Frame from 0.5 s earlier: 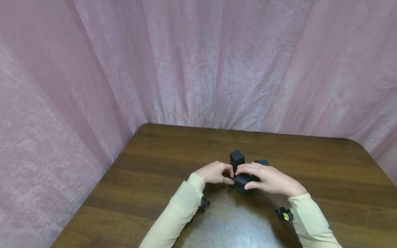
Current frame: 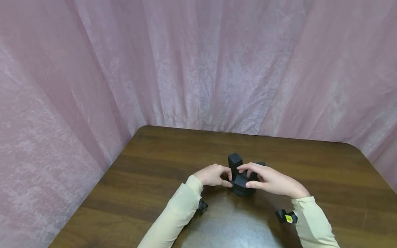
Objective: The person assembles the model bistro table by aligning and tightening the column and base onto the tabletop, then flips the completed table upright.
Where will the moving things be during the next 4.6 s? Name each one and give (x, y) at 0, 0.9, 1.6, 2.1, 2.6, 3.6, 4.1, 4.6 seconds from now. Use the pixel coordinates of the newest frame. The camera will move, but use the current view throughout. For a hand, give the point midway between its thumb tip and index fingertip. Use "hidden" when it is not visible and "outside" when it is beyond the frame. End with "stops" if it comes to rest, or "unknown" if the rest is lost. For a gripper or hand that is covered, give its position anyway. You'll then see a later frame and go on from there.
black three-legged round model table: (244, 179) (244, 178) (242, 172) (239, 163) (238, 161) (237, 169) (238, 171) (237, 174)
left hand: (229, 184) (229, 185) (227, 175) (226, 170) (225, 166) (226, 160) stops
right hand: (240, 177) (251, 193) (250, 187) (247, 175) (246, 171) (245, 163) stops

